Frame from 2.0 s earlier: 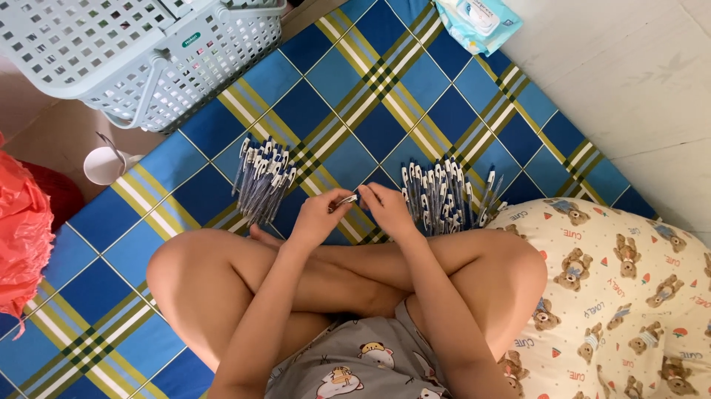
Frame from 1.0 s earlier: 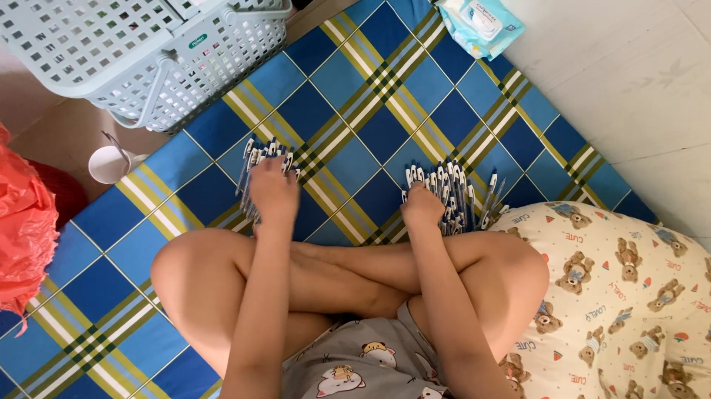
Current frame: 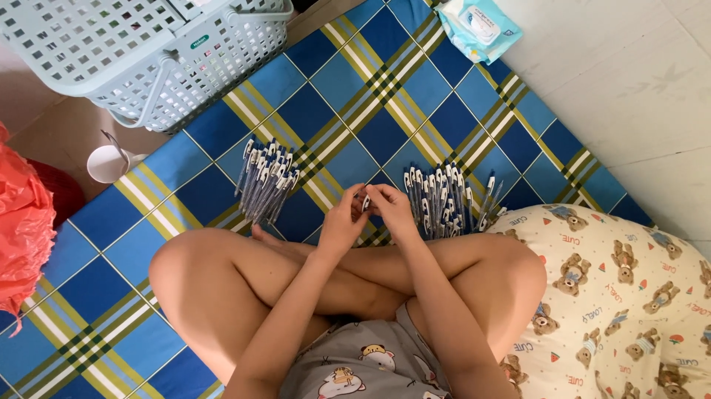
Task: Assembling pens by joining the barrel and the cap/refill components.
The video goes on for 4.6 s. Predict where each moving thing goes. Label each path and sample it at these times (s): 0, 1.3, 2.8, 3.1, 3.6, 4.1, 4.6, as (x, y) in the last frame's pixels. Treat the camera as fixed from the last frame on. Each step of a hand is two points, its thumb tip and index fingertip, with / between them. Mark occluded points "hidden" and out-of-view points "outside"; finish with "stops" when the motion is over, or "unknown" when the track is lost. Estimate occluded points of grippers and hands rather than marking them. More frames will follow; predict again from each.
clear pen with white clip and blue cap: (364, 204) (361, 191) (338, 198) (342, 201) (348, 203) (349, 200) (338, 193)
left hand: (367, 213)/(362, 185) (351, 183)/(351, 186) (345, 200)/(349, 195) (347, 202)/(354, 196) (351, 205)/(358, 199) (352, 204)/(359, 197) (342, 199)/(345, 191)
right hand: (369, 185)/(363, 190) (373, 182)/(361, 190) (397, 169)/(387, 181) (386, 173)/(383, 186) (387, 178)/(377, 180) (366, 187)/(366, 189) (370, 181)/(370, 204)

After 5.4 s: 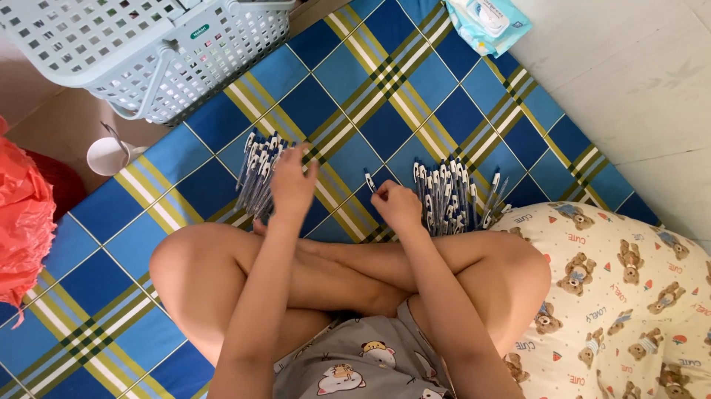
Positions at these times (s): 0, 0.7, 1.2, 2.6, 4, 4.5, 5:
clear pen with white clip and blue cap: (374, 191) (353, 187) (365, 189) (358, 192) (330, 183) (344, 184) (346, 186)
left hand: (313, 160)/(307, 147) (357, 186)/(355, 189) (367, 193)/(373, 185) (363, 195)/(366, 187) (337, 187)/(337, 175) (345, 188)/(349, 177) (346, 190)/(352, 180)
right hand: (374, 198)/(379, 198) (357, 202)/(358, 193) (382, 171)/(372, 170) (406, 167)/(401, 168) (394, 162)/(383, 164) (396, 156)/(385, 162) (368, 167)/(363, 167)

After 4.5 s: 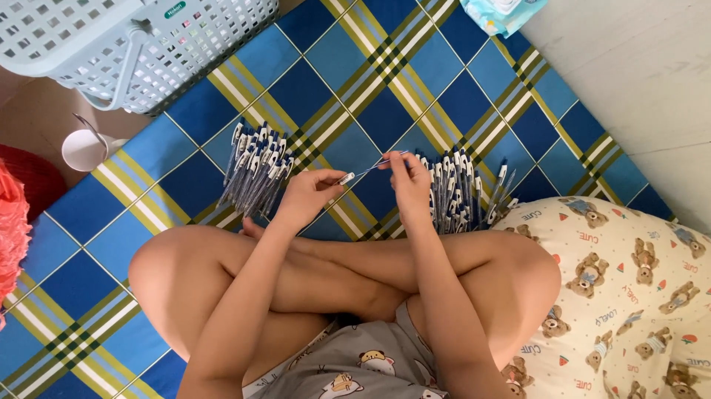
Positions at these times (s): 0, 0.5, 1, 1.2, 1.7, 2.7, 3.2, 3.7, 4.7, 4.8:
clear pen with white clip and blue cap: (339, 183) (342, 186) (344, 190) (349, 192) (344, 196) (266, 159) hidden hidden hidden hidden
clear pen with white clip and blue cap: hidden hidden hidden hidden hidden hidden (374, 188) (363, 189) (347, 166) (337, 157)
left hand: (341, 187)/(345, 175) (342, 190)/(347, 178) (349, 194)/(354, 181) (355, 197)/(360, 183) (344, 202)/(351, 192) (278, 158)/(269, 146) (370, 201)/(373, 182) (362, 191)/(372, 187) (336, 162)/(345, 161) (327, 158)/(335, 154)
right hand: (396, 153)/(384, 159) (365, 165)/(359, 164) (386, 157)/(376, 160) (376, 161)/(372, 163) (354, 177)/(370, 208) (415, 201)/(429, 205) (385, 160)/(377, 167) (450, 142)/(435, 143) (383, 159)/(366, 163) (386, 163)/(378, 162)

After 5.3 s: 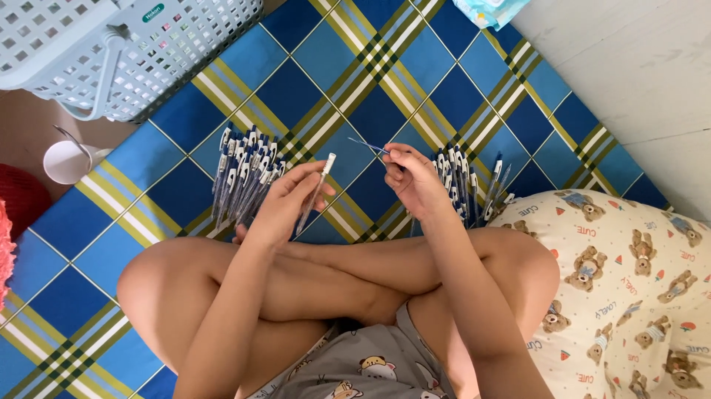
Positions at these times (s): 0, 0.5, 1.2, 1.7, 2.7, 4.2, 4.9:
clear pen with white clip and blue cap: (315, 192) (332, 184) (341, 186) (349, 190) (343, 196) hidden (296, 199)
clear pen with white clip and blue cap: hidden hidden hidden hidden hidden (393, 169) (357, 187)
left hand: (314, 177)/(327, 165) (334, 189)/(341, 173) (343, 190)/(348, 177) (352, 196)/(354, 181) (339, 203)/(347, 193) (263, 166)/(259, 152) (366, 193)/(361, 194)
right hand: (393, 153)/(387, 146) (415, 133)/(397, 147) (400, 148)/(379, 139) (385, 154)/(371, 154) (361, 192)/(361, 194) (392, 188)/(400, 193) (360, 161)/(360, 163)

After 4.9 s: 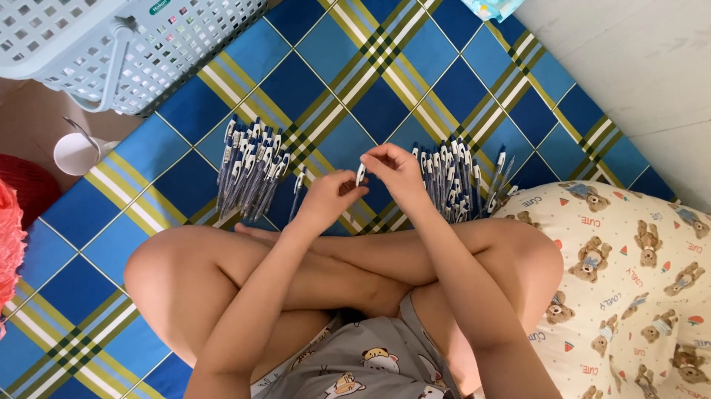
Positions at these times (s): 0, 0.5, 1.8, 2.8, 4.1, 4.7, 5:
clear pen with white clip and blue cap: (359, 181) (356, 186) (361, 194) (344, 159) (320, 169) (334, 182) (340, 178)
left hand: (368, 187)/(363, 188) (362, 184)/(367, 176) (367, 189)/(379, 185) (342, 158)/(352, 151) (315, 156)/(325, 140) (341, 172)/(349, 158) (343, 174)/(350, 160)
right hand: (362, 155)/(362, 157) (371, 150)/(369, 153) (413, 125)/(404, 132) (383, 138)/(372, 151) (432, 119)/(419, 123) (418, 120)/(403, 136) (411, 121)/(398, 138)

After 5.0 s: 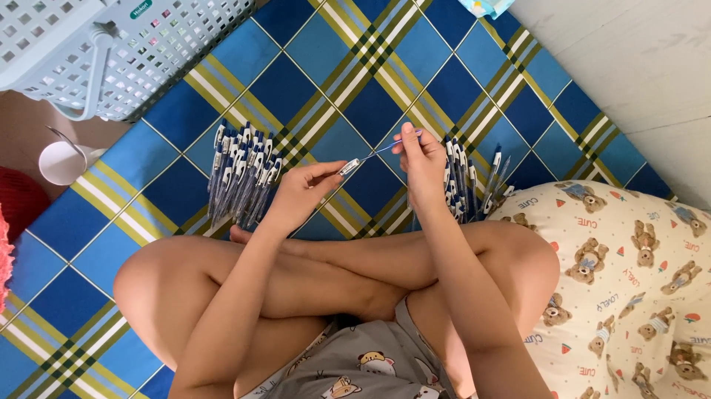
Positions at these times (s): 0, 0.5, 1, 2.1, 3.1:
clear pen with white clip and blue cap: (336, 181) (341, 179) (348, 178) (293, 178) hidden
left hand: (338, 176)/(345, 162) (341, 180)/(348, 167) (345, 184)/(352, 171) (295, 192)/(288, 180) (290, 191)/(278, 190)
right hand: (408, 121)/(394, 138) (399, 134)/(384, 133) (372, 144)/(359, 152) (384, 170)/(399, 177) (371, 194)/(380, 194)

